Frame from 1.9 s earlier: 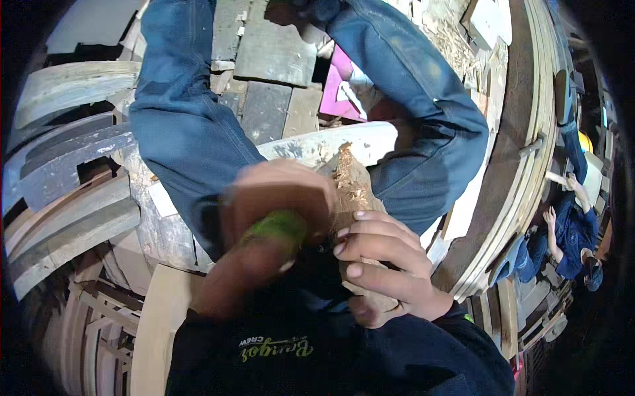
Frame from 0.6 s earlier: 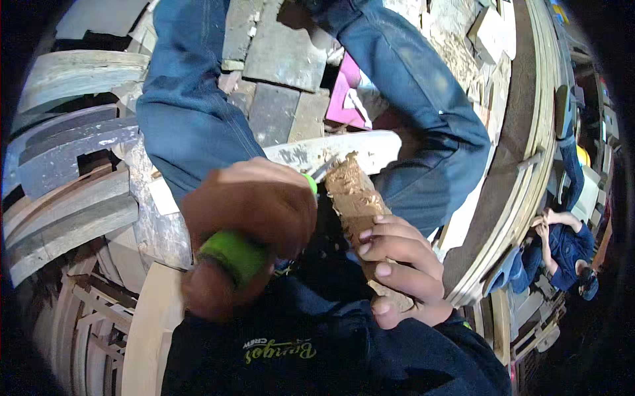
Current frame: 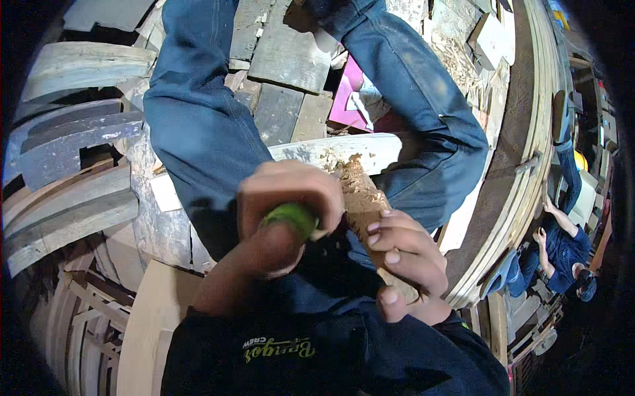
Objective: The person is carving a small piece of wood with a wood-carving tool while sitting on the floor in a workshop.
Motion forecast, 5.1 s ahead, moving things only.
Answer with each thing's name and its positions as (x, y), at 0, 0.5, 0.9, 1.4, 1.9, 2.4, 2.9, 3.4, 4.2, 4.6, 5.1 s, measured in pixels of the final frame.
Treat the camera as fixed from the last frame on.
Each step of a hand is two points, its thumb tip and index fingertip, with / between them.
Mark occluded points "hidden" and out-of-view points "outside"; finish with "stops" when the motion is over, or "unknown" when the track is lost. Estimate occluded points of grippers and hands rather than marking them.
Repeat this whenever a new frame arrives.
green-handled chisel: (293, 218) (329, 213) (305, 222) (250, 253) (324, 249) (278, 239) (244, 270) (320, 258) (303, 249) (305, 249) (294, 251)
partly carved wood piece: (373, 224) (376, 229) (378, 225) (372, 229) (388, 227) (375, 224) (374, 233) (384, 225) (380, 228) (380, 225) (375, 226)
left hand: (315, 250)/(322, 226) (332, 264)/(346, 232) (284, 249)/(329, 226) (289, 267)/(295, 243) (315, 293)/(343, 254) (288, 307)/(302, 269) (288, 257)/(320, 231) (342, 280)/(339, 254) (295, 294)/(329, 255) (294, 281)/(327, 253) (271, 286)/(293, 266)
right hand: (382, 292)/(380, 258) (385, 300)/(384, 268) (387, 299)/(384, 269) (381, 298)/(380, 269) (392, 298)/(390, 266) (381, 300)/(375, 275) (383, 302)/(379, 271) (382, 300)/(377, 271) (391, 296)/(385, 269) (389, 293)/(384, 263) (379, 303)/(373, 276)

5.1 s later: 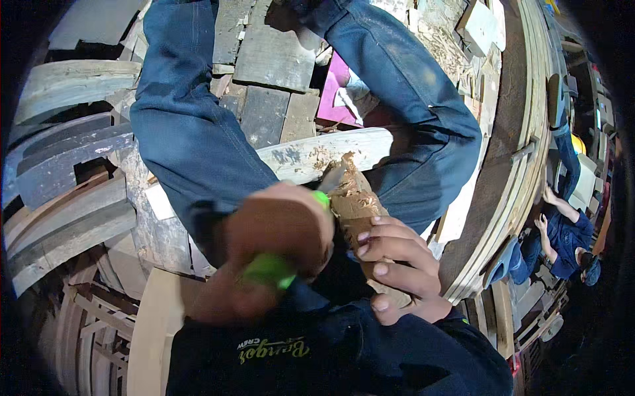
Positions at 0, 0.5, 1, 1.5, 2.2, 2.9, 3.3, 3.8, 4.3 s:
green-handled chisel: (283, 252) (282, 211) (253, 246) (302, 234) (301, 251) (315, 244) (286, 233) (310, 239) (251, 275)
left hand: (260, 288)/(285, 267) (295, 237)/(308, 226) (307, 264)/(309, 240) (305, 261)/(329, 226) (319, 251)/(321, 239) (313, 278)/(345, 245) (290, 259)/(320, 224) (288, 280)/(335, 239) (221, 312)/(297, 270)
right hand: (372, 301)/(364, 274) (385, 288)/(377, 262) (372, 297)/(365, 268) stops

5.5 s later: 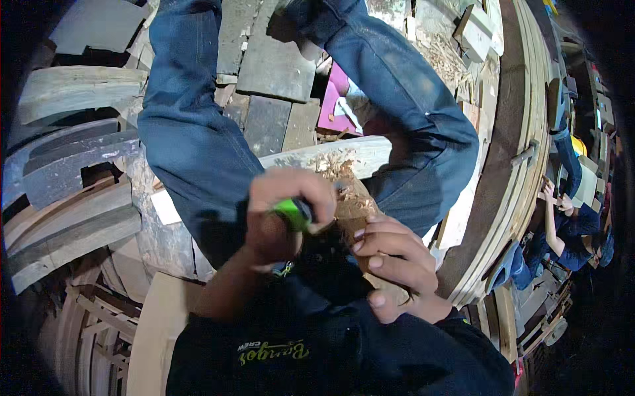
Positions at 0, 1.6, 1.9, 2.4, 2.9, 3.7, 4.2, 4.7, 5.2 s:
green-handled chisel: (294, 212) (299, 205) (244, 153) (227, 130) (227, 129) (228, 129) (231, 131) (229, 141) (289, 217)
partly carved wood piece: (361, 226) (356, 231) (353, 228) (349, 215) (397, 190) (359, 229) (339, 233) (345, 231) (352, 227)
left hand: (282, 224)/(316, 222) (294, 211)/(322, 201) (168, 151)/(236, 134) (172, 104)/(217, 101) (177, 102)/(218, 100) (175, 102)/(219, 98) (174, 104)/(218, 98) (167, 122)/(221, 122) (297, 239)/(312, 226)
right hand: (370, 293)/(366, 262) (369, 299)/(360, 268) (367, 300)/(361, 272) (425, 307)/(427, 271) (506, 237)/(503, 205) (405, 313)/(408, 270) (369, 325)/(356, 287) (354, 301)/(351, 279) (344, 294)/(349, 266)

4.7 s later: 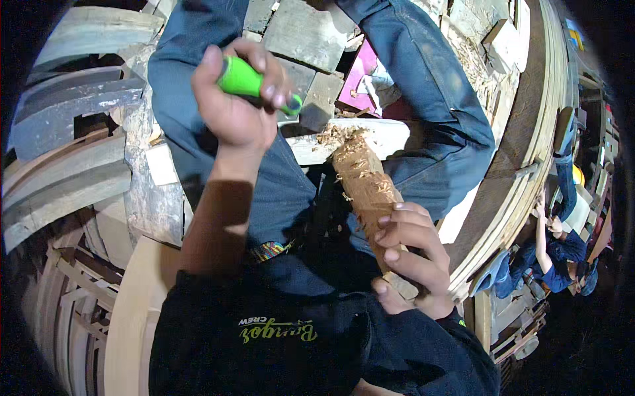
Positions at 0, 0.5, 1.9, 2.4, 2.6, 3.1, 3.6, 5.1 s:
green-handled chisel: (262, 89) (324, 182) (316, 192) (340, 194) (307, 197) (357, 194) (313, 171) (303, 103)
partly carved wood piece: (373, 206) (381, 203) (385, 213) (390, 223) (385, 217) (392, 237) (382, 210) (384, 206)
left hand: (194, 56)/(256, 67) (338, 206)/(341, 195) (319, 211)/(345, 197) (339, 220)/(371, 183) (321, 207)/(366, 165) (361, 200)/(379, 171) (301, 167)/(358, 149) (269, 54)/(315, 62)
right hand: (371, 282)/(375, 258) (362, 274)/(377, 243) (374, 263)/(401, 231) (375, 266)/(403, 236) (373, 266)/(401, 235) (372, 265)/(399, 235) (383, 258)/(409, 226) (386, 266)/(419, 217)

